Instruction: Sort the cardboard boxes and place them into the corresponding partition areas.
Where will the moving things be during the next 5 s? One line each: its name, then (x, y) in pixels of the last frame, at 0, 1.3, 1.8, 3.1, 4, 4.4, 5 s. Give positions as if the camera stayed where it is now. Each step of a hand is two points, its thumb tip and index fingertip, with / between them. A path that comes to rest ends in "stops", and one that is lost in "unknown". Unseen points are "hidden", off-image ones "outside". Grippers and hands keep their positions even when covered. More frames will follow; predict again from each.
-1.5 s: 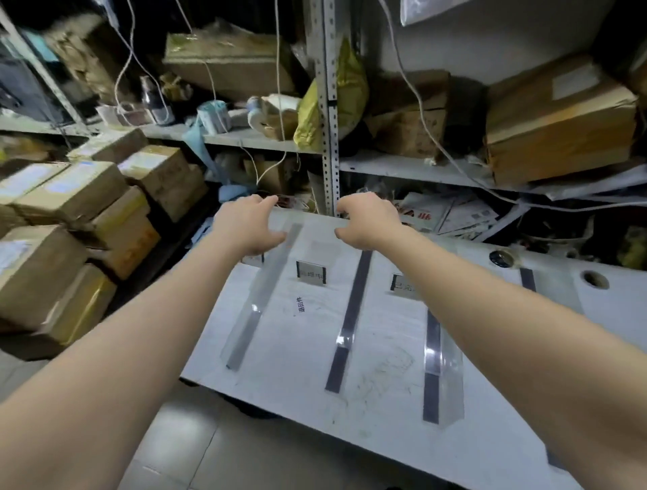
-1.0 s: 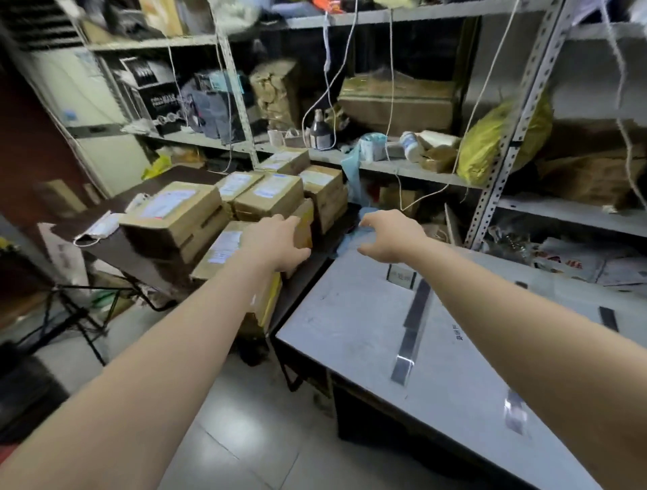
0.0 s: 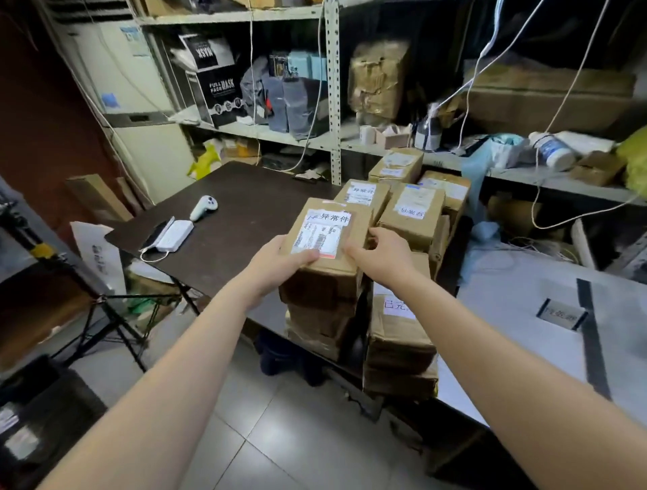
cardboard box with red-edged 异常件 label: (326, 245) outside outside outside hidden hidden hidden
narrow yellow-taped 处理中 box: (318, 316) (318, 316) (318, 316) (318, 316) (318, 316) (343, 280) (326, 285)
left hand: (318, 249)/(301, 239) outside outside outside (561, 351)/(517, 304) (352, 284)/(330, 255) (316, 250)/(303, 237)
right hand: (344, 240)/(357, 237) outside outside outside (622, 359)/(590, 297) (422, 281)/(411, 243) (325, 296)/(345, 253)

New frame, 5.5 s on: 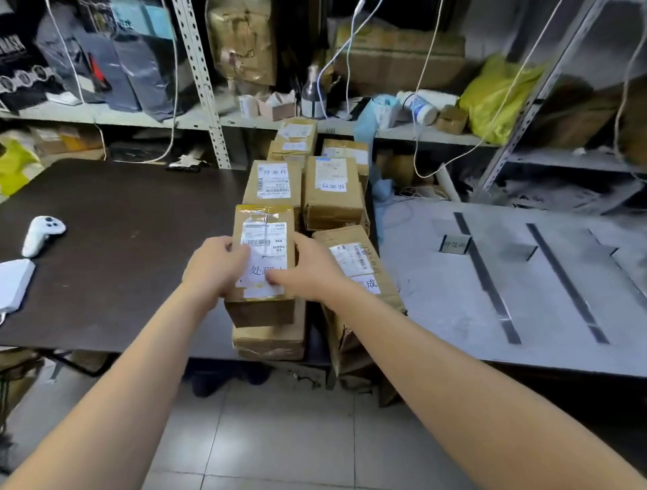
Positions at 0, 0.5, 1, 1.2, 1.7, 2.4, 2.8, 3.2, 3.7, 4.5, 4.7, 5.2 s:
narrow yellow-taped 处理中 box: (263, 263) (449, 236) outside (637, 260) (563, 283) (554, 282) stops
narrow cardboard box labeled 已完成: (356, 271) (356, 271) (356, 271) (356, 271) (356, 271) (356, 271) (361, 284) (349, 283) (382, 278) outside outside outside
left hand: (240, 251)/(242, 264) (419, 206)/(411, 224) outside (635, 259)/(638, 251) (569, 287)/(548, 280) (518, 229)/(496, 209) (377, 268)/(347, 247) (355, 288)/(336, 284) (396, 279)/(382, 282) outside outside outside/(646, 282)
right hand: (269, 275)/(274, 243) (456, 242)/(454, 210) outside (642, 262)/(639, 243) (578, 286)/(577, 274) (534, 228)/(520, 205) (424, 257)/(410, 226) (377, 282)/(372, 268) (410, 280)/(401, 263) outside outside outside

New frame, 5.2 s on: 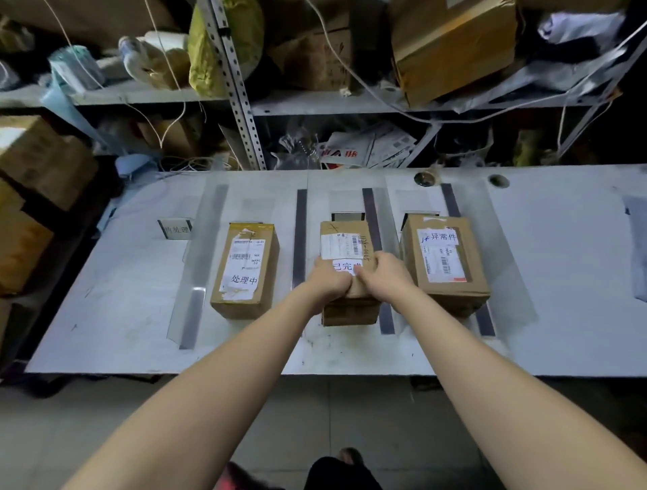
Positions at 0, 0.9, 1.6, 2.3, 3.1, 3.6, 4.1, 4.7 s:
cardboard box with blue-marked 异常件 label: outside outside outside outside (120, 246) (441, 330) (468, 235) (466, 240)
left hand: (353, 277)/(341, 260) (61, 229)/(43, 187) outside outside (73, 280)/(77, 242) (423, 370)/(408, 315) (467, 257)/(452, 236) (394, 237)/(371, 201)
right hand: (356, 268)/(363, 262) (120, 213)/(126, 170) outside outside (77, 281)/(124, 243) (461, 372)/(483, 335) (491, 254)/(497, 231) (428, 229)/(428, 198)

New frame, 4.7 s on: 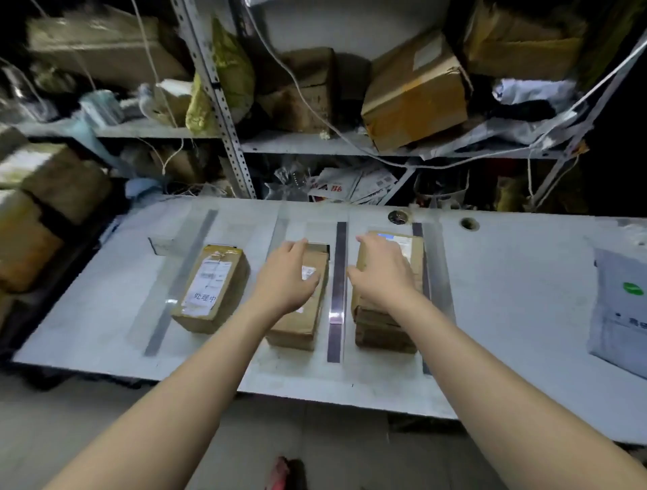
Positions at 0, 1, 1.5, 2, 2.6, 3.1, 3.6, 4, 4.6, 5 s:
cardboard box with blue-marked 异常件 label: (392, 278) hidden hidden hidden (361, 297) stops
cardboard box with barcoded 异常件 label: outside outside outside outside outside (97, 291) (349, 264) (398, 255) (405, 258) (405, 258)
left hand: (319, 270)/(306, 236) outside outside outside outside (10, 292)/(82, 277) (313, 268)/(327, 256) (376, 263)/(373, 238) (158, 247)/(143, 229) outside
right hand: (351, 265)/(359, 237) outside outside outside outside (44, 304)/(87, 279) (335, 271)/(355, 260) (392, 265)/(411, 254) (219, 233)/(233, 198) (25, 253)/(48, 214)

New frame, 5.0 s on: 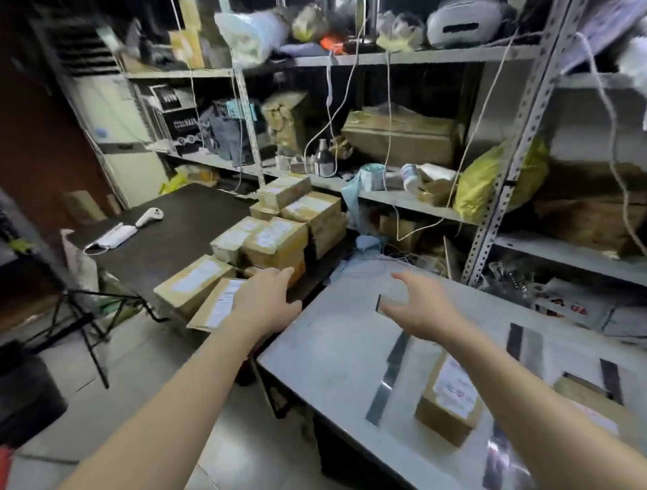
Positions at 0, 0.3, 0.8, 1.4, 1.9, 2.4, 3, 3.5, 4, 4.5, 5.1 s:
cardboard box with handwritten numbers and 已完成 label: (275, 242) (275, 242) (276, 243) (292, 254) (301, 253) (348, 292) (512, 360) (619, 428) (580, 419) (624, 438) (624, 438)
left hand: (301, 297)/(293, 261) (223, 271)/(223, 246) (216, 239)/(217, 225) (265, 236)/(263, 234) (267, 233)/(267, 226) (312, 273)/(309, 261) (471, 322)/(473, 318) (593, 405)/(580, 380) (570, 403)/(548, 364) (343, 287)/(342, 255) (194, 243)/(198, 222)
right hand: (380, 302)/(392, 271) (299, 278)/(314, 253) (264, 242)/(282, 229) (274, 239)/(288, 243) (278, 236)/(289, 237) (321, 284)/(342, 283) (524, 374)/(542, 359) outside (623, 426)/outside (413, 302)/(419, 272) (247, 248)/(260, 228)

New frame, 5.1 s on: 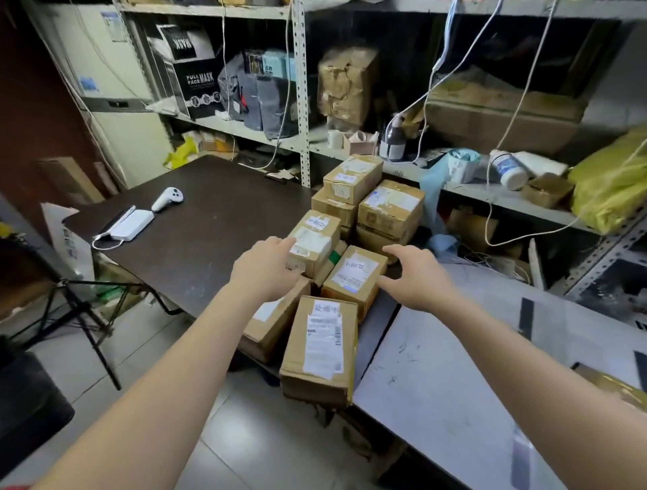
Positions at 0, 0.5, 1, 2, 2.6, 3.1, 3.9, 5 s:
small cardboard box labeled 处理中: (312, 240) (311, 241) (317, 235) (635, 416) outside outside stops
wide yellow-edged 处理中 box: (320, 347) (320, 347) (320, 347) (320, 347) (320, 347) (320, 347) (324, 345) (414, 326)
left hand: (297, 266)/(294, 233) (288, 241)/(278, 240) (304, 233)/(305, 230) (632, 434)/(627, 419) outside (592, 417)/(572, 376) (301, 349)/(301, 331) (416, 326)/(395, 317)
right hand: (376, 276)/(383, 245) (317, 247)/(330, 239) (312, 236)/(321, 231) outside outside outside (386, 357)/(393, 316) (435, 335)/(447, 325)

